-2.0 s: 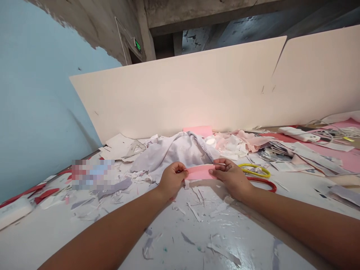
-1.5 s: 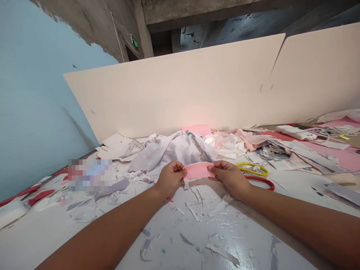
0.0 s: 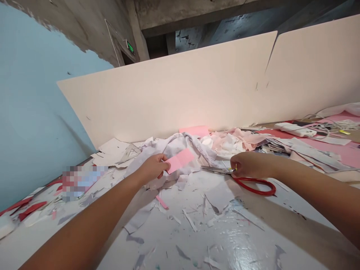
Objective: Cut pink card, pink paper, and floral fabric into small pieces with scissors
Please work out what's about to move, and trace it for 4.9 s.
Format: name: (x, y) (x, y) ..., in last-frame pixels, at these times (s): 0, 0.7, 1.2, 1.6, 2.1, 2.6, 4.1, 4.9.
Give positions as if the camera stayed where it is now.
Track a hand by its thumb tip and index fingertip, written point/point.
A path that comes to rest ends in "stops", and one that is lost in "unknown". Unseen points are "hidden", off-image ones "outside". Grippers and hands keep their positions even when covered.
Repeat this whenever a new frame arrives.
small pink folded card: (179, 160) (183, 184) (177, 196) (173, 194) stops
red and yellow scissors: (235, 175) (235, 166) (227, 169) (227, 166) (228, 149) (209, 136) hidden (211, 128)
lilac and white floral fabric: (173, 151) (173, 151) (173, 151) (173, 151) (175, 155) (174, 151) (178, 143) (177, 146)
left hand: (167, 167)/(166, 168) (184, 182)/(188, 176) (179, 196)/(180, 199) (177, 175)/(183, 176) (158, 159)/(159, 152) (148, 155)/(150, 146) (161, 128)/(160, 117) (157, 155)/(165, 154)
right hand: (237, 175)/(237, 172) (245, 174)/(249, 168) (227, 174)/(234, 172) (229, 171)/(236, 170) (225, 154)/(234, 157) (207, 142)/(211, 142) unknown

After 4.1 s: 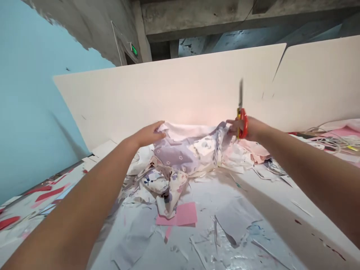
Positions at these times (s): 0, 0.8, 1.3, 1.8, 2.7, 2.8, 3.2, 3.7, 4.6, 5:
red and yellow scissors: hidden (220, 137) (229, 123) (224, 157) (199, 197) (199, 199) (199, 200) (196, 208) (197, 210) (199, 213)
lilac and white floral fabric: (184, 152) (183, 155) (183, 152) (176, 158) (174, 158) (174, 158) (175, 158) (172, 158) (170, 161) (171, 162)
left hand: (165, 134)/(164, 121) (159, 165)/(168, 163) (140, 160)/(153, 154) (155, 180)/(158, 175) (156, 168)/(155, 171) (157, 167)/(155, 171) (166, 174)/(161, 163) (160, 173)/(164, 170) (166, 183)/(169, 181) (167, 189)/(174, 190)

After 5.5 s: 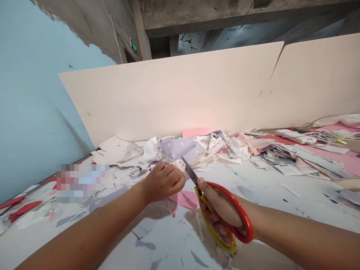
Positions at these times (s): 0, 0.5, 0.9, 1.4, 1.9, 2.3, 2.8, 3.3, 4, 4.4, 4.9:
red and yellow scissors: (204, 194) (207, 195) (211, 195) (216, 194) (219, 195) (219, 196) (217, 195) (214, 192) (212, 189) (218, 189) (239, 174)
left hand: (177, 175)/(181, 177) (176, 176)/(181, 178) (178, 181)/(181, 183) (181, 171)/(176, 173) (183, 179)/(183, 182) (183, 180)/(183, 181) (182, 179)/(183, 180) (182, 180)/(182, 183) (181, 181)/(182, 185) (175, 170)/(175, 174) (164, 163)/(170, 157)
right hand: (199, 178)/(204, 209) (202, 178)/(204, 211) (205, 174)/(208, 214) (211, 177)/(215, 213) (212, 181)/(226, 216) (214, 185)/(228, 217) (209, 183)/(222, 215) (210, 181)/(223, 210) (205, 180)/(218, 208) (211, 182)/(224, 210) (235, 164)/(246, 194)

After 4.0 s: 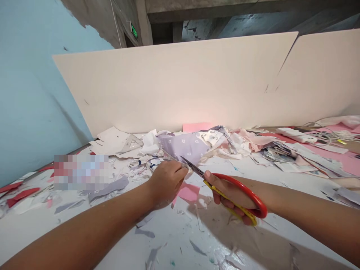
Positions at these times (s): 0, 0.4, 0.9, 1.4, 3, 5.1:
small pink folded card: (186, 192) (186, 192) (186, 192) (186, 192) (186, 192) (185, 171)
red and yellow scissors: (213, 182) (220, 182) (240, 169) (237, 163) (215, 134) (221, 133)
lilac and white floral fabric: (182, 147) (183, 146) (184, 147) (186, 142) (184, 148) (193, 145)
left hand: (182, 174)/(182, 177) (176, 162)/(175, 167) (164, 155)/(170, 149) (201, 162)/(193, 152) (172, 153)/(177, 153) (192, 161)/(191, 160)
right hand: (207, 173)/(218, 201) (213, 175)/(224, 203) (238, 159)/(246, 188) (232, 154)/(239, 178) (211, 140)/(213, 142) (217, 135)/(217, 138)

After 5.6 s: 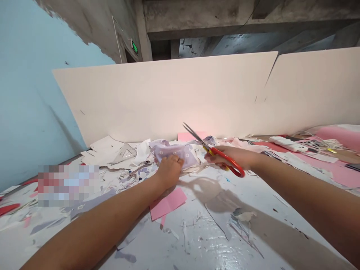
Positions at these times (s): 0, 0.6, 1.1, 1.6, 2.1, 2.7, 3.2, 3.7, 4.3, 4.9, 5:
red and yellow scissors: (213, 151) (229, 178) (218, 173) (216, 171) (215, 172) (216, 173) (215, 169) (214, 169) (213, 171) (213, 166) (213, 166)
left hand: (181, 170)/(181, 166) (181, 162)/(178, 167) (177, 157)/(176, 163) (178, 157)/(176, 164) (179, 159)/(177, 165) (178, 159)/(175, 166) (180, 160)/(176, 166) (179, 161)/(175, 167) (179, 162)/(176, 168) (181, 165)/(177, 169) (181, 165)/(177, 169)
right hand: (205, 157)/(212, 160) (221, 172)/(234, 196) (215, 162)/(218, 191) (210, 162)/(215, 185) (209, 163)/(217, 184) (210, 164)/(216, 186) (211, 161)/(216, 183) (210, 160)/(216, 182) (210, 163)/(216, 182) (210, 158)/(216, 181) (209, 158)/(215, 180)

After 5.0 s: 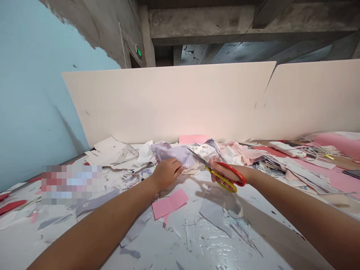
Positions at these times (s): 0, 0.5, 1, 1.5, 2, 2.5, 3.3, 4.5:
red and yellow scissors: (214, 169) (213, 167) (215, 172) (217, 169) (219, 166) (222, 169) (222, 173) (214, 172)
lilac and white floral fabric: (177, 154) (177, 154) (177, 155) (179, 160) (180, 153) (179, 157) (174, 166) (173, 157)
left hand: (183, 167)/(179, 171) (183, 168)/(179, 171) (182, 169)/(179, 172) (176, 160)/(177, 160) (186, 168)/(186, 156) (181, 176)/(185, 178) (147, 171)/(148, 175) (181, 175)/(179, 171)
right hand: (211, 160)/(216, 182) (209, 160)/(218, 179) (210, 163)/(217, 186) (216, 162)/(220, 182) (223, 152)/(221, 184) (222, 159)/(230, 186) (221, 170)/(232, 185) (214, 165)/(222, 184)

